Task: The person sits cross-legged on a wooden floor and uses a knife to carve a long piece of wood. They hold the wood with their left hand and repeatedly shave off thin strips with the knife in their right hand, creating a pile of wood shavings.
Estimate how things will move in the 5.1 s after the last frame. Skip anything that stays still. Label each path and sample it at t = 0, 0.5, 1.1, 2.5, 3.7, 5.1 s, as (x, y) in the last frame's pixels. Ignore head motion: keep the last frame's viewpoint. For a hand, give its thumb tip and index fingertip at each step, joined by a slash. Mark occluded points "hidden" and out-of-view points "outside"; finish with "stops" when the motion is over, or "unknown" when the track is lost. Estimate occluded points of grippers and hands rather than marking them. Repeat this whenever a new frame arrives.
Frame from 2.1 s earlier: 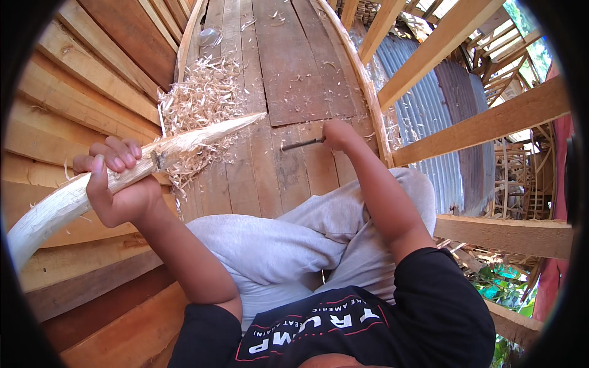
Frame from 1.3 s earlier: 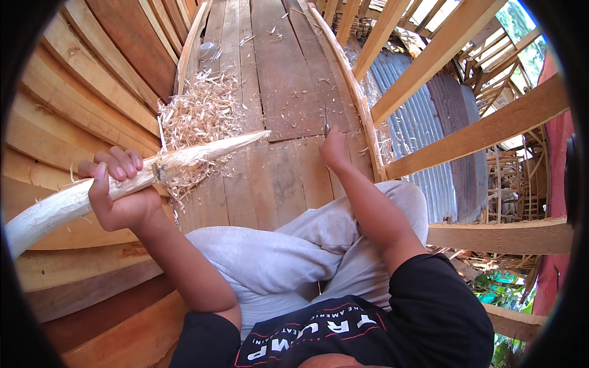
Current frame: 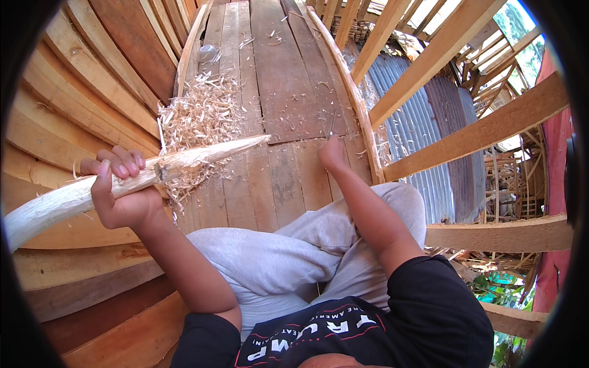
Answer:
long pointed peeled wooden stick: (138, 176) (136, 180) (137, 181) (152, 181) (150, 179) (140, 182)
metal carving knife: (331, 129) (320, 136) (277, 154) (349, 127) (344, 98) (338, 95)
left hand: (102, 169)/(101, 176) (95, 175)/(97, 181) (90, 184)/(92, 188) (90, 192)/(90, 190) (94, 186)/(95, 188) (105, 180)/(102, 180)
right hand: (323, 146)/(326, 144) (300, 157)/(303, 154) (285, 172)/(285, 157) (348, 145)/(350, 144) (340, 114)/(347, 110) (329, 113)/(330, 110)

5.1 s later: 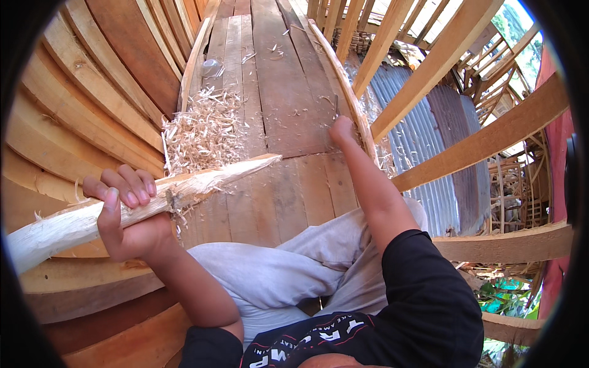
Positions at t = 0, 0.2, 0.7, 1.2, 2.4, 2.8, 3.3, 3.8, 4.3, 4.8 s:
long pointed peeled wooden stick: (143, 202) (140, 208) (138, 213) (132, 215) (137, 213) (128, 216) (124, 216) (116, 216) (104, 225) (105, 226)
metal carving knife: (337, 110) (296, 117) (315, 118) (338, 127) (325, 136) (297, 144) (260, 154) (258, 163) (260, 161) (240, 173)
left hand: (109, 199)/(106, 199) (109, 201)/(107, 200) (106, 205)/(105, 203) (99, 205)/(100, 209) (102, 202)/(102, 207) (93, 207)/(94, 206) (99, 200)/(98, 202) (103, 195)/(99, 196) (96, 203)/(93, 203) (99, 203)/(94, 204)
right hand: (328, 128)/(330, 125) (314, 131)/(312, 127) (312, 139)/(316, 138) (329, 148)/(332, 144) (323, 158)/(323, 155) (298, 164)/(298, 161) (278, 173)/(277, 166) (271, 188)/(272, 185) (268, 191)/(267, 183) (244, 202)/(247, 195)

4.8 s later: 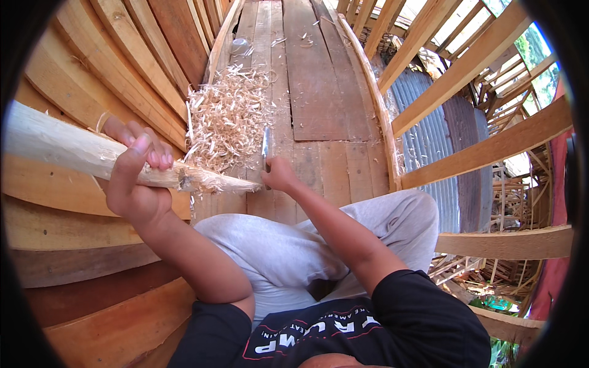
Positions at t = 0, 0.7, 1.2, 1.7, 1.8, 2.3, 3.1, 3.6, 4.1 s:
long pointed peeled wooden stick: (138, 168) (139, 186) (141, 190) (137, 194) (138, 194) (134, 192) (138, 170) (164, 136) (204, 130)
metal carving knife: (266, 148) (274, 163) (275, 163) (274, 140) (274, 132) (258, 112) (282, 124) (323, 118) (296, 120)
left hand: (138, 139)/(129, 143) (106, 158)/(104, 163) (99, 168)/(100, 174) (94, 174)/(95, 177) (93, 173)/(95, 176) (97, 172)/(98, 175) (116, 147)/(113, 153) (215, 115)/(202, 117) (239, 119)/(220, 104)
right hand: (266, 178)/(269, 171) (273, 194)/(274, 190) (278, 195)/(279, 192) (275, 166)/(277, 165) (274, 156)/(276, 156) (271, 134)/(269, 124) (289, 141)/(291, 144) (328, 136)/(330, 132) (304, 135)/(307, 133)

